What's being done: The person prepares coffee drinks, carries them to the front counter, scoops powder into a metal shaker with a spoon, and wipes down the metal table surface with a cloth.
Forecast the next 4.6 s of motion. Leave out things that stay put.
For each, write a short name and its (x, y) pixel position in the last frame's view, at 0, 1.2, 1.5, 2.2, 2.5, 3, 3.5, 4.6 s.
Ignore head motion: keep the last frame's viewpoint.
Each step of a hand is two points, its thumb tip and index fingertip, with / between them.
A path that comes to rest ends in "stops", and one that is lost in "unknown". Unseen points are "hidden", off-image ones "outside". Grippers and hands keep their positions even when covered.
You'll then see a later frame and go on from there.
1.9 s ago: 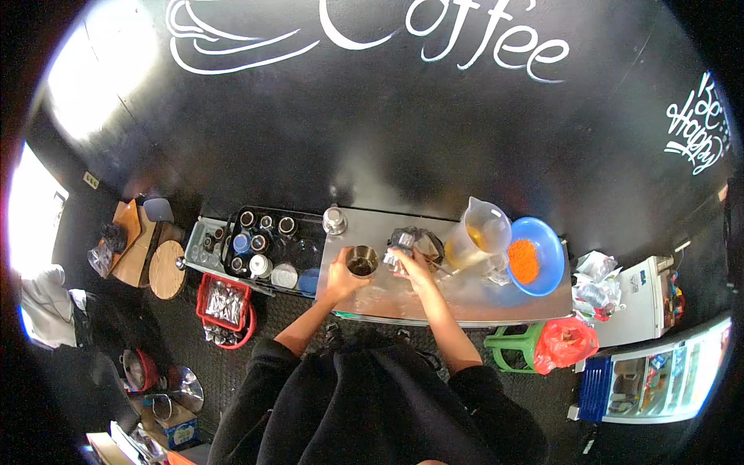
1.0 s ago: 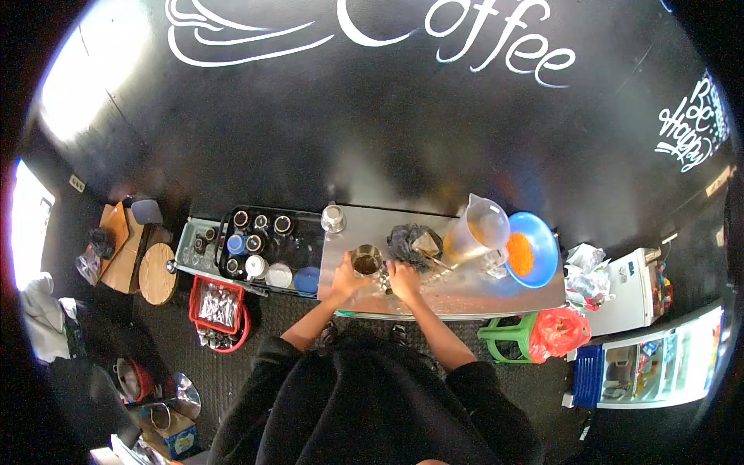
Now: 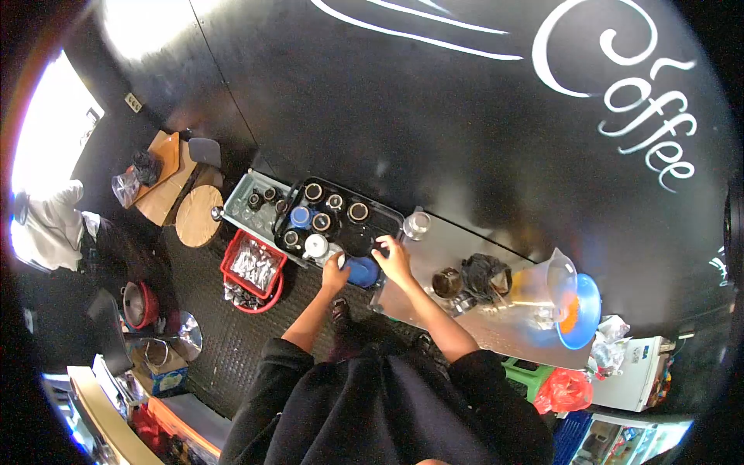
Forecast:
steel shaker cup: (445, 282) (445, 282) (445, 282) (444, 283) (441, 280) (475, 287) (453, 305) (444, 305)
all-black mug: (358, 213) (352, 237) (349, 236) (410, 258) (405, 275) (419, 292) (427, 296) (429, 302)
left hand: (348, 267)/(341, 251) (318, 273)/(320, 247) (337, 256)/(334, 218) (420, 276)/(405, 241) (413, 289)/(397, 258) (424, 306)/(411, 277) (421, 314)/(413, 275) (426, 320)/(420, 288)
right hand: (373, 251)/(379, 239) (361, 238)/(364, 250) (368, 244)/(362, 251) (452, 275)/(463, 270) (428, 300)/(466, 262) (464, 303)/(495, 275) (446, 324)/(469, 297) (441, 326)/(454, 295)

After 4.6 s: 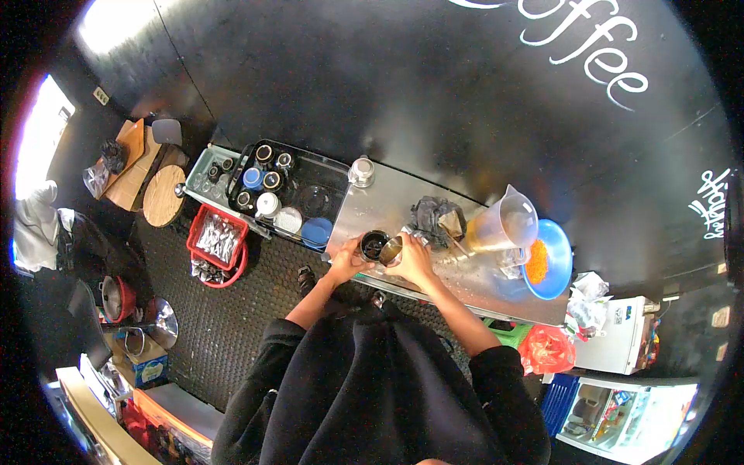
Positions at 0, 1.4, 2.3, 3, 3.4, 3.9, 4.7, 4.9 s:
steel shaker cup: (393, 250) (388, 248) (396, 246) (418, 227) (400, 224) (387, 234) hidden hidden
all-black mug: (373, 244) (374, 245) (373, 244) (370, 244) (344, 262) (247, 319) (171, 449) (159, 457)
left hand: (374, 266)/(365, 232) (362, 265)/(365, 235) (376, 264)/(366, 228) (379, 260)/(363, 234) (359, 271)/(335, 253) (266, 325)/(235, 315) (179, 445)/(165, 448) (162, 455)/(153, 460)
right hand: (388, 270)/(400, 236) (388, 267)/(396, 233) (388, 264)/(405, 232) (402, 241)/(428, 216) (384, 236)/(408, 212) (373, 242)/(396, 202) (160, 423)/(155, 420) (147, 440)/(146, 439)

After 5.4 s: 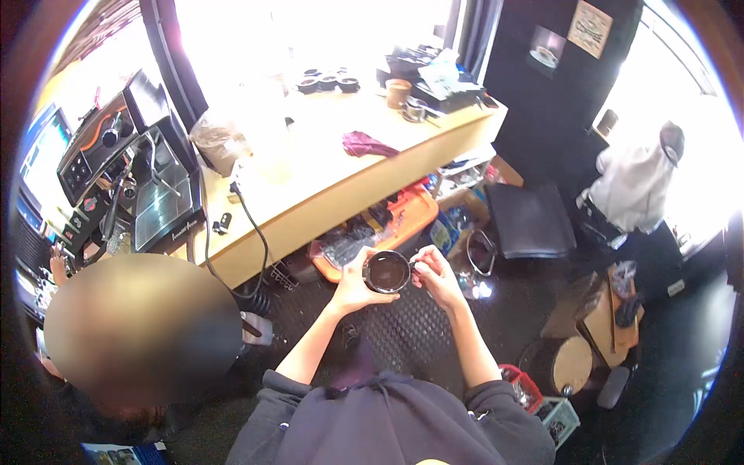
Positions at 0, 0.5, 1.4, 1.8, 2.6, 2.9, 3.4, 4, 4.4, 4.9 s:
all-black mug: (387, 272) (358, 157) (348, 101) (342, 95) (332, 88) (330, 87) (330, 85) (331, 88) (331, 88) hidden
left hand: (397, 295)/(383, 257) (366, 169)/(356, 146) (355, 111)/(346, 96) (350, 102)/(341, 89) (336, 99)/(322, 91) (335, 101)/(322, 92) (336, 102)/(322, 91) (356, 112)/(353, 101) (419, 210)/(429, 203) (430, 335)/(432, 338)
right hand: (417, 265)/(419, 259) (378, 150)/(381, 150) (357, 96)/(359, 97) (351, 91)/(356, 92) (338, 86)/(344, 90) (336, 84)/(341, 89) (337, 85)/(341, 88) (379, 112)/(374, 112) (431, 244)/(428, 243) (373, 448)/(370, 446)

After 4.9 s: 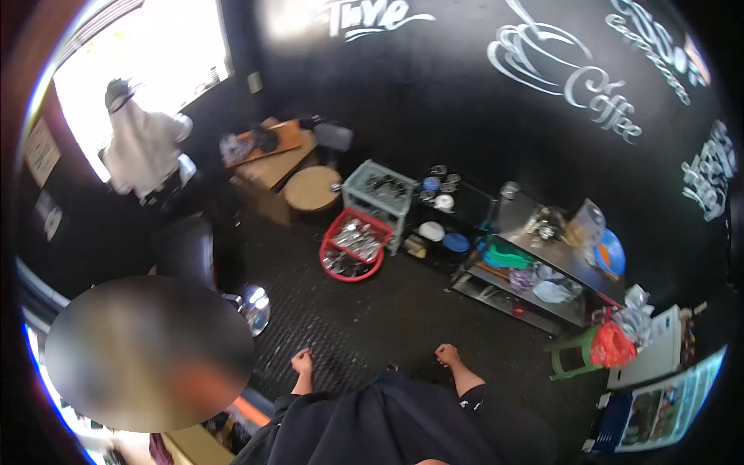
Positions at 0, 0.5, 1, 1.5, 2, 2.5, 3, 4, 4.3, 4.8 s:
steel shaker cup: hidden (537, 218) (537, 218) (537, 218) (537, 218) (537, 218) (537, 218) (537, 216) (536, 215) (560, 186)
black mug with white interior: hidden (453, 180) (453, 180) (453, 180) (453, 180) (459, 176) (486, 173) (538, 179) (532, 178) (537, 183)
left hand: (305, 351)/(307, 347) (366, 308)/(369, 308) (413, 244)/(414, 248) (460, 204)/(456, 200) (449, 210)/(444, 204) (446, 205)/(442, 204) (485, 171)/(484, 146) (543, 193)/(537, 172) (538, 192)/(530, 169) (542, 196)/(536, 174)
right hand: (436, 350)/(436, 353) (477, 375)/(475, 377) (491, 284)/(490, 286) (476, 199)/(473, 203) (453, 197)/(452, 196) (462, 181)/(465, 183) (499, 178)/(496, 180) (541, 218)/(551, 205) (537, 214)/(550, 203) (563, 189)/(573, 168)

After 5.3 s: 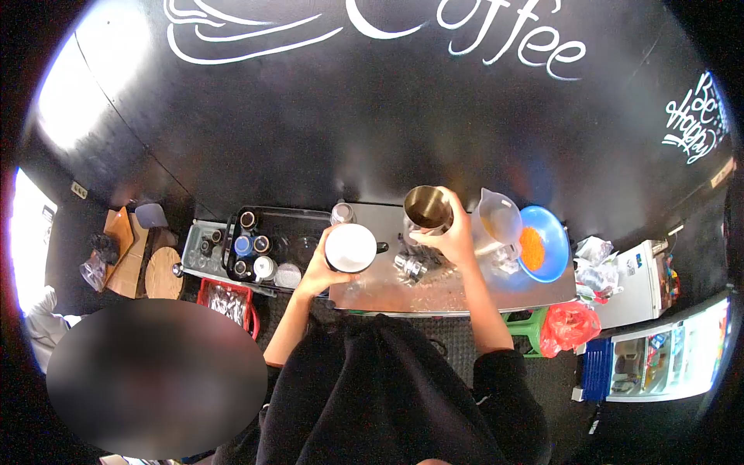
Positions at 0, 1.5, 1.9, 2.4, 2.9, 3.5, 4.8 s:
steel shaker cup: (427, 212) (399, 210) (368, 213) (320, 223) (323, 237) (338, 248) (215, 253)
black mug with white interior: (350, 249) (329, 239) (311, 249) (263, 251) (268, 225) (274, 227) (276, 227)
left hand: (359, 278)/(345, 226) (345, 268)/(324, 219) (332, 273)/(289, 225) (277, 264)/(253, 239) (280, 217)/(258, 213) (286, 220)/(267, 220) (209, 293)/(212, 289)
right hand: (414, 235)/(432, 194) (391, 227)/(404, 189) (357, 234)/(369, 193) (306, 244)/(314, 207) (298, 244)/(323, 217) (318, 255)/(339, 223) (191, 262)/(205, 234)

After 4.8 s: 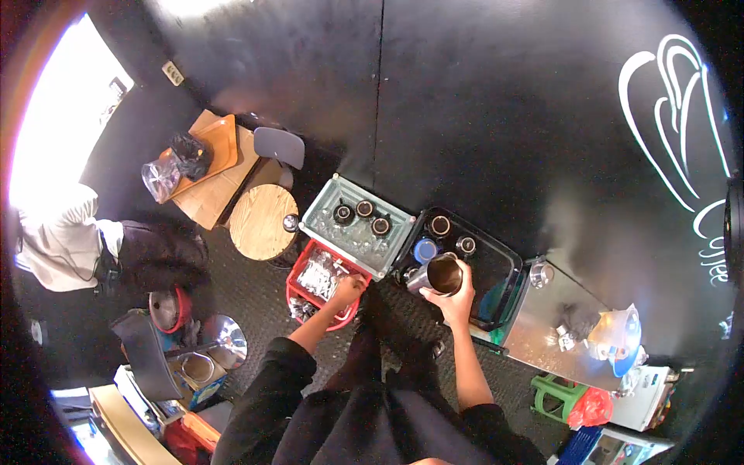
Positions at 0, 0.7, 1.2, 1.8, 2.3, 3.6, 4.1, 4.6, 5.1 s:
steel shaker cup: (438, 277) (425, 271) (425, 270) (436, 273) (514, 279) (644, 355) (650, 360) (653, 360) (636, 354)
small clear glass: hidden hidden (361, 249) (361, 250) (454, 277) (599, 346) (600, 351) (601, 357) (597, 356)
left hand: (360, 289)/(365, 284) (366, 250)/(367, 245) (366, 250)/(368, 242) (368, 253)/(360, 239) (448, 297)/(440, 271) (589, 368)/(594, 342) (593, 373)/(600, 347) (595, 377)/(601, 350) (589, 378)/(604, 346)
right hand: (423, 289)/(454, 260) (413, 281)/(442, 260) (414, 281)/(442, 260) (423, 283)/(453, 263) (498, 298)/(539, 260) (626, 366)/(649, 350) (639, 369)/(647, 356) (633, 376)/(636, 370) (617, 366)/(653, 343)

